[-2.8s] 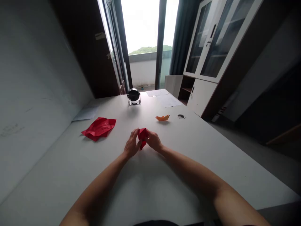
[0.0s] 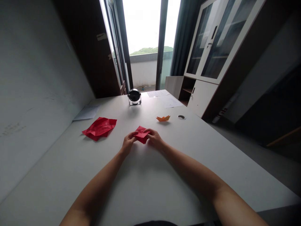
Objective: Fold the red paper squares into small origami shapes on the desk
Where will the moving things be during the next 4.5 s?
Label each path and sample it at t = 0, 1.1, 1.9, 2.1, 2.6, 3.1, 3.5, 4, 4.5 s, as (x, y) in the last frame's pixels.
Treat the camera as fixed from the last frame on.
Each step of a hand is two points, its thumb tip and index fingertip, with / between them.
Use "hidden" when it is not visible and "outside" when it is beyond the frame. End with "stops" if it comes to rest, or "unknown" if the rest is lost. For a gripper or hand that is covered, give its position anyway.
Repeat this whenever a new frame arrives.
small folded red origami paper: (142, 135) (140, 137) (142, 142) (142, 145) (140, 143) (140, 144) (146, 146) (147, 146) (142, 137)
left hand: (138, 136)/(138, 133) (135, 134)/(136, 133) (139, 137)/(140, 136) (139, 138)/(141, 138) (136, 135)/(137, 137) (136, 135)/(136, 136) (141, 140)/(142, 141) (142, 140)/(142, 141) (136, 134)/(137, 136)
right hand: (145, 134)/(144, 133) (145, 136)/(145, 134) (144, 135)/(144, 135) (143, 137)/(143, 138) (144, 136)/(145, 138) (144, 135)/(145, 138) (145, 134)/(147, 137) (146, 132)/(149, 136) (149, 129)/(148, 134)

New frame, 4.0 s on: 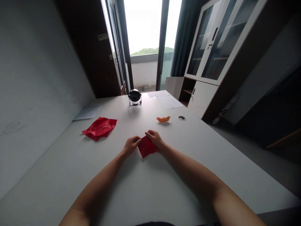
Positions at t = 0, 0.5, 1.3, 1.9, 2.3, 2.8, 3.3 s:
small folded red origami paper: (147, 146) (143, 137) (140, 132) (137, 129) (138, 130) (139, 132) (142, 135)
left hand: (142, 140)/(142, 142) (136, 135)/(137, 136) (134, 134)/(134, 134) (132, 133)/(132, 134) (135, 134)/(135, 135) (137, 136)/(136, 132) (140, 139)/(139, 135)
right hand: (146, 133)/(149, 137) (149, 130)/(148, 134) (147, 131)/(147, 137) (143, 139)/(142, 133) (146, 133)/(145, 134) (147, 132)/(145, 133) (145, 134)/(148, 135)

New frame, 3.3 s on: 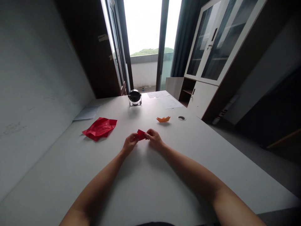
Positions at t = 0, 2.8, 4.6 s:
small folded red origami paper: (142, 135) (141, 139) (143, 141)
right hand: (145, 134)/(148, 135) (142, 142)/(142, 140) (143, 141)/(145, 140)

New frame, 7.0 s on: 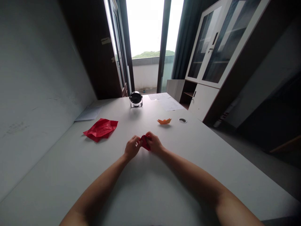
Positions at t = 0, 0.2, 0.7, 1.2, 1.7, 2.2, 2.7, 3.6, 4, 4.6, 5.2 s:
small folded red origami paper: (145, 142) (144, 138) (144, 141) (143, 141) (140, 139) (143, 135) (142, 139) (143, 145) (141, 143) (142, 144) (142, 137)
left hand: (142, 141)/(142, 143) (143, 142)/(144, 142) (141, 140)/(139, 138) (144, 142)/(141, 140) (137, 139)/(139, 136) (139, 139)/(139, 136) (138, 137)/(138, 138) (141, 140)/(142, 143) (138, 137)/(139, 138) (139, 138)/(139, 142) (137, 137)/(138, 138)

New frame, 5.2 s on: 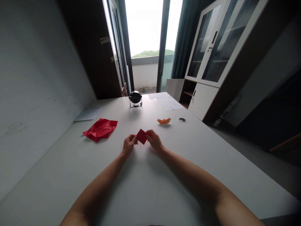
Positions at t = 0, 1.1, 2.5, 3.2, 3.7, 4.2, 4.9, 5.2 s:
left hand: (137, 137)/(137, 138) (140, 139)/(141, 139) (139, 139)/(140, 139) (141, 141)/(141, 142) (140, 141)/(141, 142) (143, 142)/(142, 140) (138, 139)/(141, 137) (139, 139)/(140, 137)
right hand: (146, 136)/(147, 134) (143, 137)/(140, 139) (143, 139)/(142, 142) (145, 142)/(143, 142) (143, 143)/(142, 143) (145, 141)/(145, 140) (146, 137)/(144, 138) (142, 140)/(142, 136)

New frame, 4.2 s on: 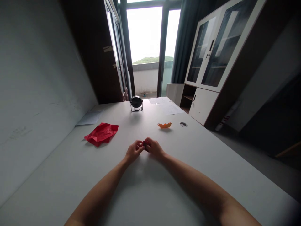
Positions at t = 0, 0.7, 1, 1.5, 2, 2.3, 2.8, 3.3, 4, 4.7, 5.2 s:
small folded red origami paper: (144, 145) (143, 144) (142, 143) (143, 145) (142, 146) (142, 147) (142, 147) (142, 147) (141, 147) (139, 143) (139, 143)
left hand: (144, 147)/(143, 145) (139, 144)/(142, 142) (140, 144)/(140, 141) (141, 144)/(141, 143) (140, 144)/(140, 144) (141, 144)/(141, 144) (140, 143)/(140, 144) (139, 143)/(139, 144) (138, 143)/(139, 144) (133, 139)/(133, 141) (140, 143)/(140, 141)

